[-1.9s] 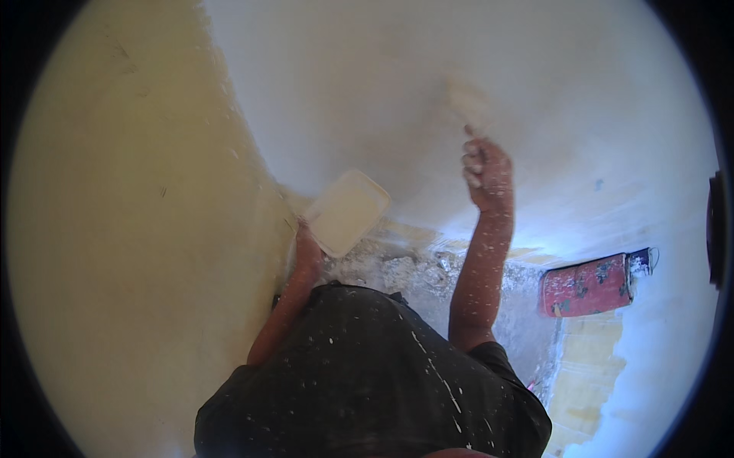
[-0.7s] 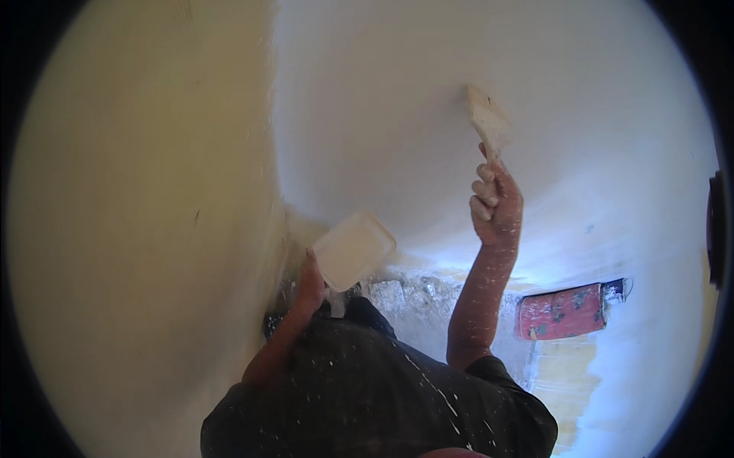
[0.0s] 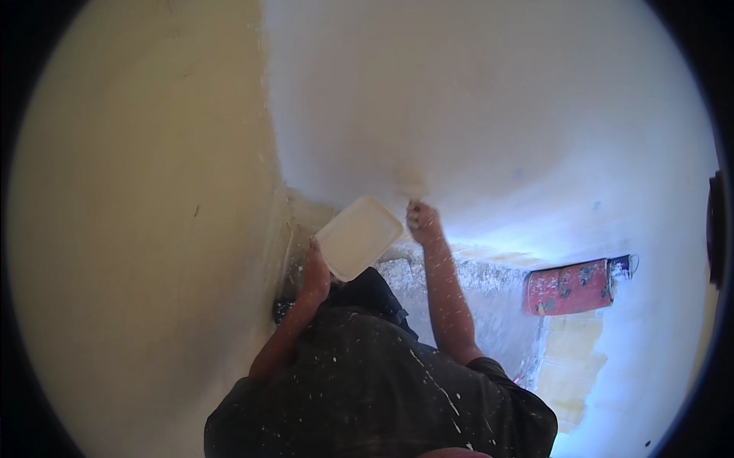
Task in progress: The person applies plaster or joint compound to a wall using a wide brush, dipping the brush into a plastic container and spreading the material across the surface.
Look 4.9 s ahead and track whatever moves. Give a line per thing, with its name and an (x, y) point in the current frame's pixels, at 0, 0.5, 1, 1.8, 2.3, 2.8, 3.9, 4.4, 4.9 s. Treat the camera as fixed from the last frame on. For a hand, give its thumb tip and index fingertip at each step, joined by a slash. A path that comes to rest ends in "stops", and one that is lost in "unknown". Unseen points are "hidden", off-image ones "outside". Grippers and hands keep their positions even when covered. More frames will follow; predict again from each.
wide paint brush: (413, 189) (468, 139) (422, 189) (424, 183) (469, 136) (431, 180) (415, 199) (507, 111) (429, 177)
rectangular plastic container: (359, 238) (360, 230) (356, 226) (350, 226) (349, 227) (353, 226) (354, 232) (345, 233) hidden
left hand: (310, 240)/(327, 235) (312, 231)/(330, 227) (308, 229)/(325, 223) (302, 231)/(320, 223) (301, 230)/(319, 223) (304, 230)/(321, 223) (305, 232)/(323, 225) (300, 235)/(317, 227) unknown
right hand: (416, 201)/(412, 199) (466, 170)/(455, 165) (418, 206)/(415, 203) (420, 205)/(414, 203) (466, 172)/(459, 160) (426, 204)/(420, 199) (413, 218)/(408, 218) (504, 153)/(490, 141) (422, 204)/(415, 199)

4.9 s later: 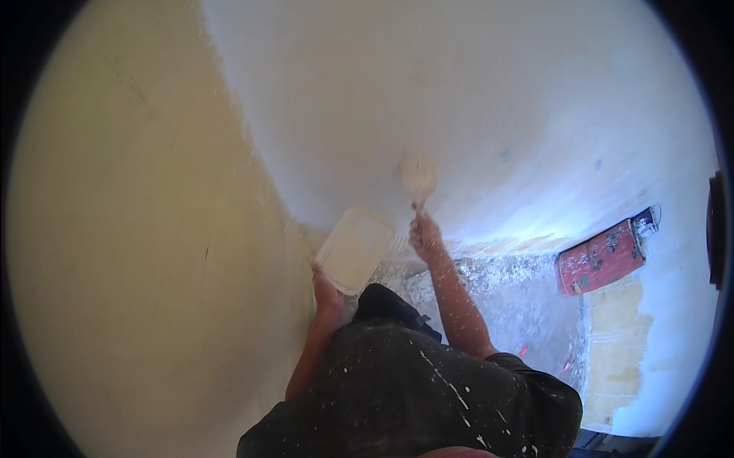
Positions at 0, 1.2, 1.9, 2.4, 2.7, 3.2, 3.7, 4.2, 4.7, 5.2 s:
wide paint brush: (420, 183) (412, 207) (435, 135) (421, 188) (443, 127) (430, 166) (440, 139) (427, 171) (431, 94) (416, 174)
right hand: (418, 210)/(412, 207) (416, 222)/(413, 222) (440, 174)/(428, 167) (425, 204)/(419, 204) (450, 162)/(437, 158) (428, 196)/(421, 194) (443, 168)/(434, 166) (424, 201)/(420, 200) (453, 131)/(438, 123) (416, 200)/(409, 197)

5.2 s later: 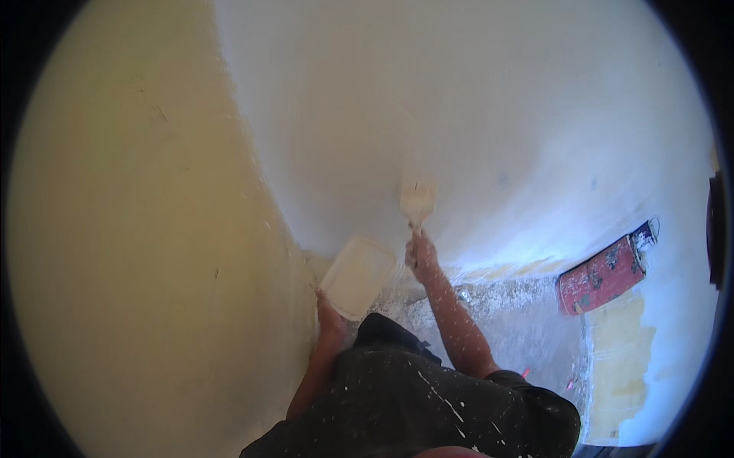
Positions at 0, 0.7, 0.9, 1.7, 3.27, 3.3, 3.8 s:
wide paint brush: (417, 205) (465, 101) (438, 165) (432, 157) (425, 179) (426, 171) (422, 193)
right hand: (417, 230)/(410, 226) (472, 146)/(457, 138) (434, 199)/(425, 197) (436, 190)/(424, 191) (428, 202)/(425, 206) (430, 195)/(426, 199) (419, 221)/(417, 218)

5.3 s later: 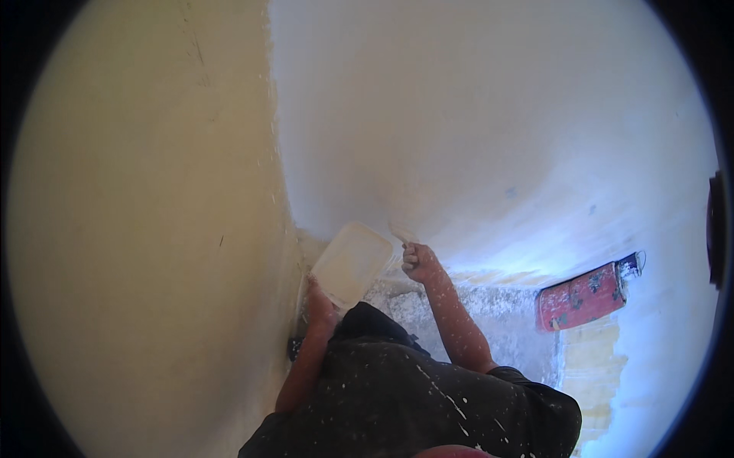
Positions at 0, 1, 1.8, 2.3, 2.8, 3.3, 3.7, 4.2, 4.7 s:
wide paint brush: (399, 234) (475, 141) (403, 238) (429, 175) (418, 202) (420, 204) (423, 205) (419, 209) (447, 175)
right hand: (408, 242)/(406, 243) (470, 174)/(461, 172) (400, 244)/(398, 246) (431, 205)/(426, 199) (420, 231)/(416, 224) (424, 232)/(420, 225) (427, 230)/(422, 225) (424, 227)/(417, 223) (453, 196)/(447, 195)

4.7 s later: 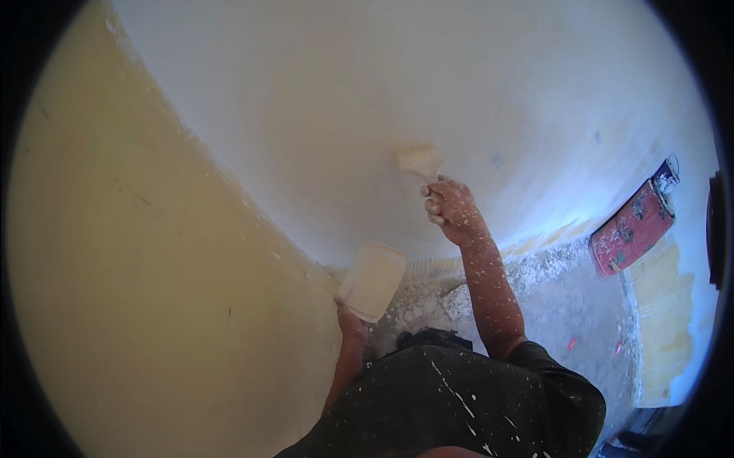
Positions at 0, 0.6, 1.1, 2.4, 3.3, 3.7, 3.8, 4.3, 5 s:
wide paint brush: (421, 164) (454, 197) (470, 141) (454, 190) (459, 204) (478, 142) (485, 117) (457, 237) (453, 181)
rectangular plastic container: (372, 282) (399, 273) (408, 277) (401, 285) (408, 284) (411, 287) (409, 287) (413, 286) (405, 297)
left hand: (335, 297)/(351, 285) (361, 291)/(374, 279) (373, 291)/(386, 280) (365, 301)/(377, 289) (372, 303)/(384, 289) (374, 306)/(387, 292) stops
right hand: (435, 183)/(429, 184) (461, 225)/(458, 219) (485, 176)/(478, 168) (461, 219)/(459, 214) (463, 227)/(458, 226) (489, 174)/(479, 175) (496, 158)/(481, 156) (455, 240)/(452, 245) (455, 208)/(447, 205)

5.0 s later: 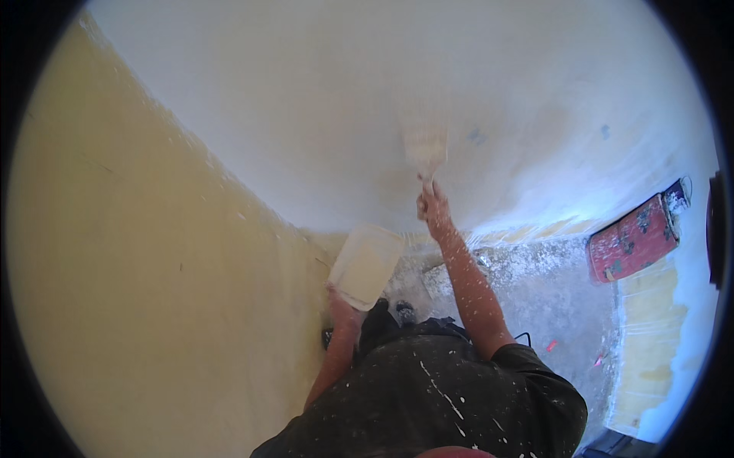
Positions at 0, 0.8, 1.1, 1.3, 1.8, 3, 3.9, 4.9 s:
wide paint brush: (427, 155) (441, 199) (469, 116) (473, 99) (453, 247) (427, 213) (405, 210) (393, 228)
rectangular plastic container: (363, 271) (355, 280) (361, 274) (364, 269) (368, 274) (365, 276) (349, 278) (356, 280)
right hand: (425, 184)/(418, 179) (439, 206)/(439, 212) (476, 156)/(465, 153) (476, 147)/(463, 138) (449, 255)/(451, 251) (425, 231)/(426, 228) (402, 225)/(399, 233) (391, 238)/(387, 246)

